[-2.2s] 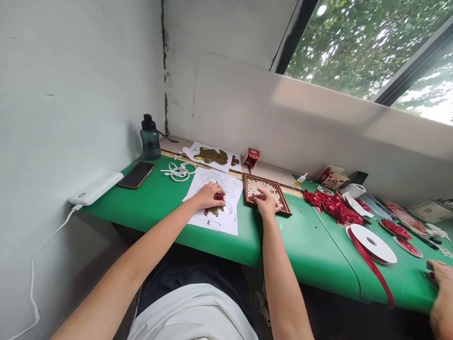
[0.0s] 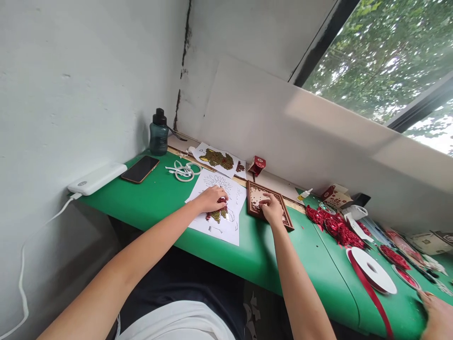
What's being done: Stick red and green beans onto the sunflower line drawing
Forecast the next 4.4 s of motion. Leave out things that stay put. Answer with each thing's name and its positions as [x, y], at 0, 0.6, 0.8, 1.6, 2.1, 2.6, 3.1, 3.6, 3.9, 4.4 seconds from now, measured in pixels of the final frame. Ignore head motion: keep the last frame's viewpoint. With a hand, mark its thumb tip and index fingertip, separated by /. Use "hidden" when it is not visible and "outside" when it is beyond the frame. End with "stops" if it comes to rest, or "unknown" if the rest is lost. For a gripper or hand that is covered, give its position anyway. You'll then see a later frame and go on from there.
small red bean: hidden hidden hidden [257, 201] [229, 210] stops
right hand: [261, 204]/[261, 194] [259, 203]/[253, 192] [258, 202]/[256, 192] [254, 201]/[262, 188] [231, 210]/[240, 192] [229, 211]/[236, 193] [230, 211]/[236, 193] [232, 211]/[233, 195] stops

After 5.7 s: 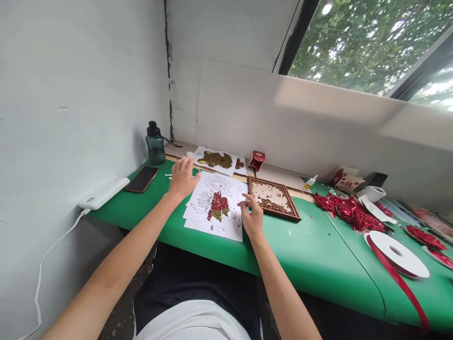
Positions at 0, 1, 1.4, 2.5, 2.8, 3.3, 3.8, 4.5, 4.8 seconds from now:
small red bean: hidden hidden hidden [245, 194] [239, 199] [237, 200] [236, 201] [235, 204] [234, 208]
left hand: [200, 173]/[198, 160] [216, 186]/[222, 180] [217, 188]/[224, 182] [227, 195]/[233, 191] [234, 201]/[237, 199] [235, 201]/[236, 202] [234, 202]/[235, 204] [233, 206]/[233, 206] [232, 206]/[232, 204]
right hand: [243, 204]/[241, 195] [264, 196]/[259, 193] [266, 195]/[260, 188] [246, 194]/[257, 185] [243, 198]/[254, 189] [238, 199]/[247, 190] [236, 201]/[243, 192] [234, 205]/[242, 193] [235, 206]/[241, 194]

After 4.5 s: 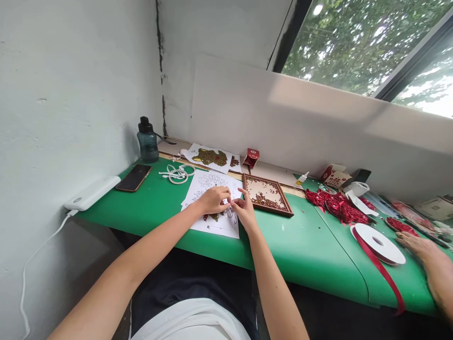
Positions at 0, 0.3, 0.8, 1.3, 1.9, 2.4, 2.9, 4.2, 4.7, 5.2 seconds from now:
small red bean: [231, 201] [230, 205] [226, 208] [226, 209] [225, 209] hidden hidden hidden hidden hidden
left hand: [229, 203]/[228, 203] [228, 203]/[228, 201] [223, 205]/[226, 201] [224, 207]/[226, 202] [225, 208]/[226, 203] [226, 208]/[228, 202] [228, 209]/[229, 200] [222, 198]/[225, 193] [220, 195]/[223, 193] [213, 186]/[221, 184]
right hand: [230, 201]/[237, 190] [230, 202]/[237, 190] [229, 210]/[230, 194] [228, 210]/[230, 193] [231, 209]/[229, 193] [234, 206]/[233, 194] [242, 200]/[244, 193] [252, 200]/[261, 192] [249, 201]/[253, 193] [230, 203]/[227, 193]

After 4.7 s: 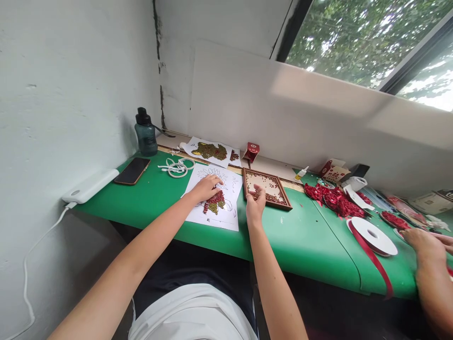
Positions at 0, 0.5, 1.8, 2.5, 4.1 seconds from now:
left hand: [219, 189]/[223, 186] [213, 180]/[221, 177] [221, 193]/[224, 190] [220, 189]/[224, 188] [225, 193]/[226, 182]
right hand: [249, 194]/[253, 186] [230, 196]/[227, 187] [224, 198]/[218, 195] [224, 198]/[221, 191] [249, 181]/[267, 159]

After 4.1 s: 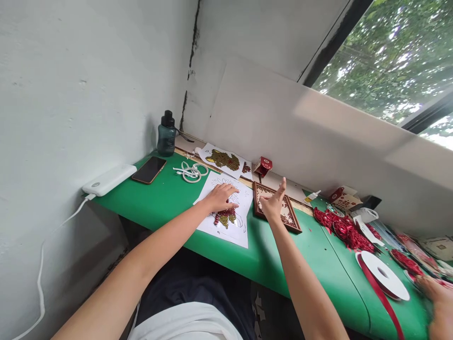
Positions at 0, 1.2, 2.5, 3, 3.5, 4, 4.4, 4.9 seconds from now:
left hand: [237, 205]/[239, 194] [242, 202]/[241, 204] stops
right hand: [261, 197]/[283, 178] [245, 203]/[272, 198] [245, 206]/[269, 195] [245, 206]/[268, 196] [245, 207]/[268, 196] [246, 207]/[268, 196] [245, 207]/[268, 196] [246, 206]/[255, 196]

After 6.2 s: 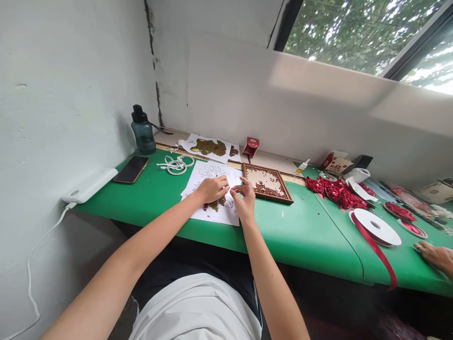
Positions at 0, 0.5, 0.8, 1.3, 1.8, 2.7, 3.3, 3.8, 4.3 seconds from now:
small red bean: [231, 191] [226, 200] [226, 200] [226, 200] [225, 201] hidden hidden hidden hidden
left hand: [228, 187]/[227, 189] [223, 191]/[225, 191] [225, 193]/[225, 192] [225, 195]/[225, 193] [225, 194]/[225, 194] [229, 199]/[228, 191] [229, 198]/[229, 189] [228, 196]/[228, 189] [225, 189]/[227, 186]
right hand: [232, 189]/[239, 177] [229, 201]/[229, 186] [229, 201]/[228, 188] [230, 201]/[229, 189] [231, 202]/[225, 194] [239, 195]/[236, 190] [262, 182]/[262, 170] [258, 182]/[258, 170] [249, 179]/[254, 172]

